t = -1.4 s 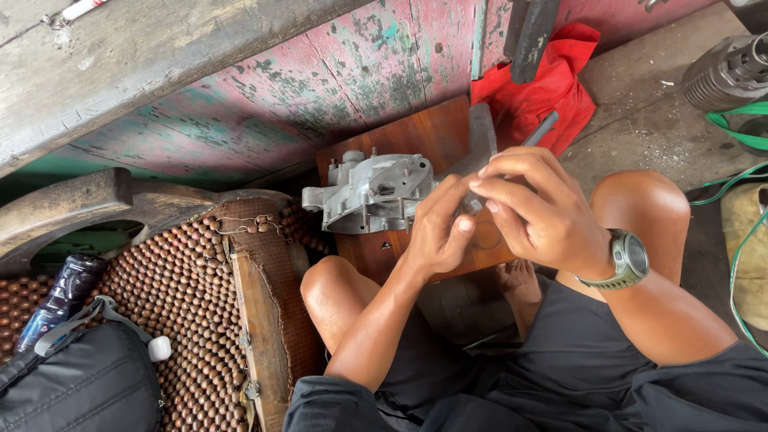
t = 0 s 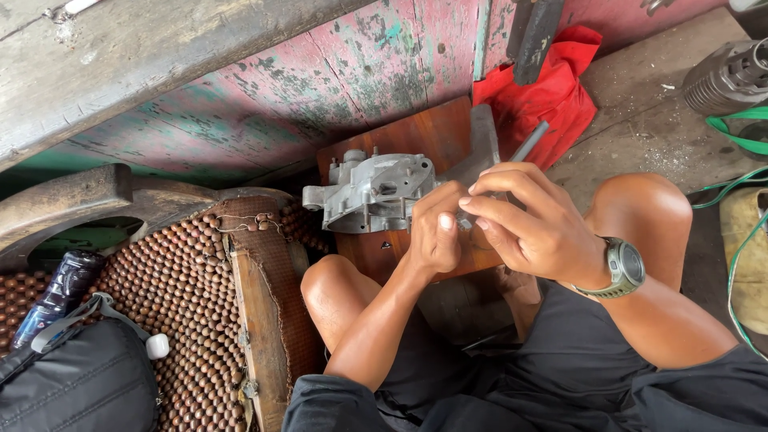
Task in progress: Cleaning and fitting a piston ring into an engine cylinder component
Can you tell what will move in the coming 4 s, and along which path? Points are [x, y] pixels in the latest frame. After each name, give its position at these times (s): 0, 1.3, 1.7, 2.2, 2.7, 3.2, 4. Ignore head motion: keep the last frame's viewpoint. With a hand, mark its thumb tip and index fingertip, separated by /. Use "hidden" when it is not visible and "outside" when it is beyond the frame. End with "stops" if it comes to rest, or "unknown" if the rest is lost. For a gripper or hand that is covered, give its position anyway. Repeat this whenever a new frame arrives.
left hand: [444, 214]/[474, 223] [433, 215]/[481, 205] [436, 213]/[483, 203] stops

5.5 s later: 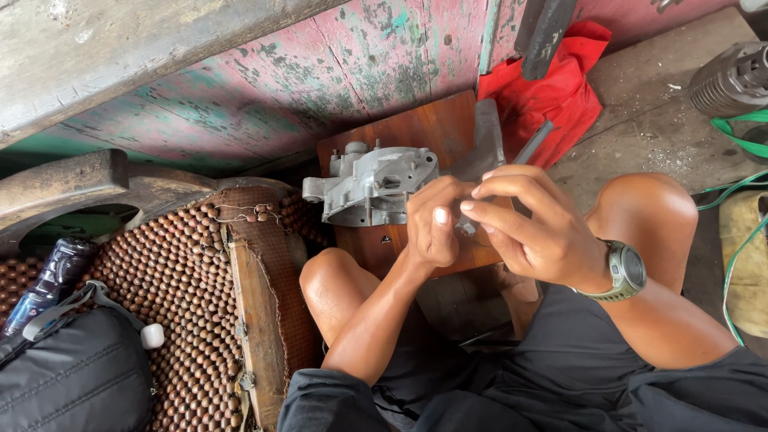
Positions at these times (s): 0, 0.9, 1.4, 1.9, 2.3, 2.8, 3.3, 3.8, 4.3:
long grey metal file: [508, 175] [514, 171] [510, 178] [509, 176] [509, 175] [513, 169] [512, 172] [518, 166] [520, 166]
left hand: [439, 207]/[491, 194] [438, 208]/[487, 198] [442, 208]/[492, 195] [440, 208]/[492, 194] [441, 206]/[489, 192] [447, 208]/[490, 192] [454, 213]/[496, 189] [456, 209]/[495, 179] [467, 207]/[500, 169]
right hand: [488, 213]/[462, 211] [493, 205]/[470, 201] [490, 214]/[468, 208] [490, 209]/[469, 206] [490, 210]/[467, 206] [495, 202]/[474, 197] [494, 208]/[472, 201] [497, 199]/[478, 194] [499, 202]/[482, 193]

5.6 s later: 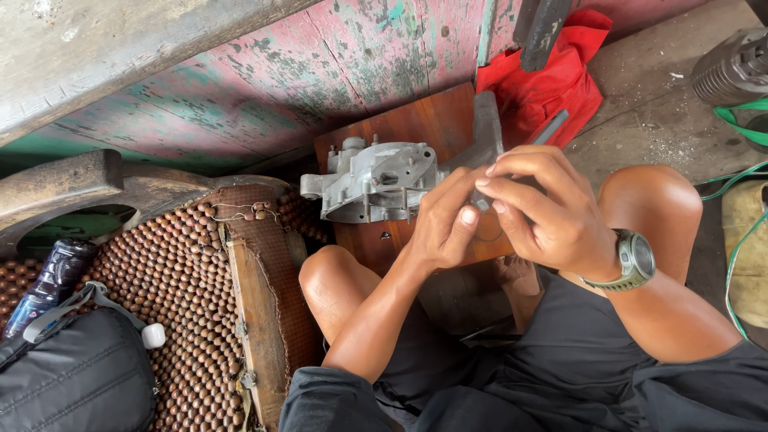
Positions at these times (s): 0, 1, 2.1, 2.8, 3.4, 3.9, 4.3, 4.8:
left hand: [471, 204]/[503, 162] [476, 207]/[507, 152] [485, 205]/[506, 152] [499, 218]/[503, 155] [493, 216]/[493, 148] [486, 207]/[473, 140] [495, 208]/[470, 137] [502, 210]/[473, 139]
right hand: [499, 198]/[482, 189] [500, 200]/[481, 189] [503, 187]/[486, 180] [507, 180]/[489, 173] [505, 186]/[491, 175] [500, 183]/[485, 175] [493, 181]/[485, 176] [488, 187]/[478, 179]

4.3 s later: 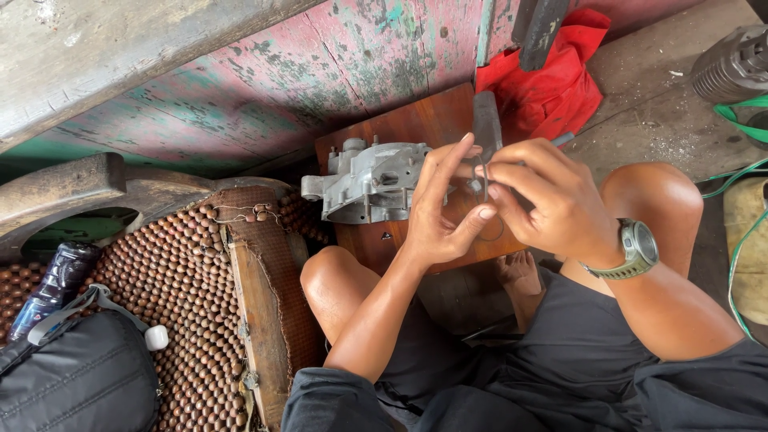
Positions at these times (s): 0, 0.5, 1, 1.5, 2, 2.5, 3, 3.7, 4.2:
thin metal piston ring: [484, 175] [486, 178] [488, 181] [487, 186] [483, 190] stops
long grey metal file: [523, 161] [519, 167] [517, 177] [515, 180] [515, 189] [519, 190] stops
left hand: [493, 208]/[467, 137] [501, 210]/[471, 140] [498, 213]/[465, 136] [498, 222]/[478, 154] [495, 225]/[476, 151] [503, 230]/[487, 163] [499, 224]/[484, 161] stops
right hand: [491, 181]/[483, 176] [486, 187]/[476, 180] [482, 196]/[475, 181] [479, 201]/[466, 181] [485, 207]/[467, 190] [483, 204]/[469, 192] [488, 198]/[473, 193] stops

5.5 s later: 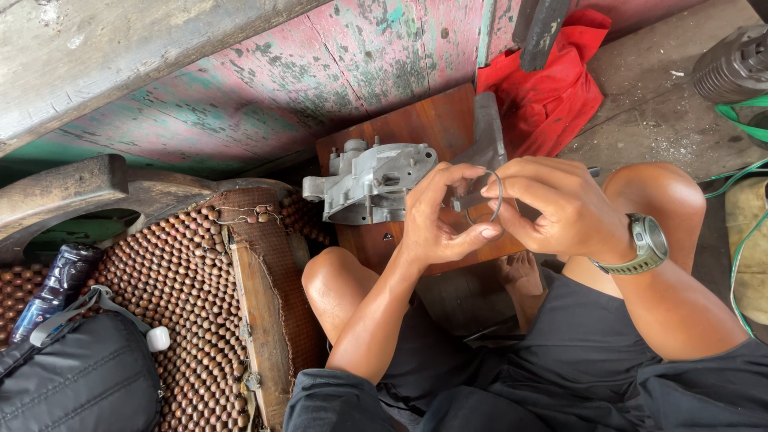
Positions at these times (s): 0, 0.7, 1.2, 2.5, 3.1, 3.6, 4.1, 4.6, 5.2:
long grey metal file: [527, 187] [525, 186] [522, 187] [510, 182] [516, 185] [518, 184] stops

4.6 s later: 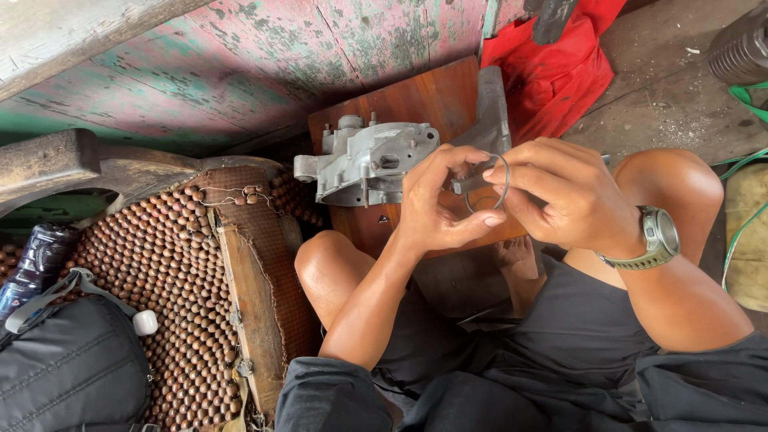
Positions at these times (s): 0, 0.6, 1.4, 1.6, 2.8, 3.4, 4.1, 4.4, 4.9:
thin metal piston ring: [485, 184] [487, 184] [474, 181] [471, 181] [477, 179] [485, 195] [489, 186] [489, 169] [475, 171]
long grey metal file: [532, 172] [533, 172] [513, 171] [506, 182] [520, 183] [517, 216] [516, 210] [514, 195] [508, 197]
left hand: [502, 215]/[485, 160] [504, 217]/[486, 159] [493, 209]/[472, 157] [490, 208]/[469, 157] [499, 206]/[476, 150] [502, 227]/[483, 165] [504, 214]/[486, 160] [503, 192]/[486, 144] [492, 196]/[475, 150]
right hand: [505, 173]/[497, 179] [503, 177]/[495, 178] [490, 164]/[489, 170] [488, 179]/[480, 177] [505, 170]/[491, 178] [507, 197]/[486, 203] [509, 190]/[488, 196] [503, 177]/[501, 190] [501, 181]/[487, 185]

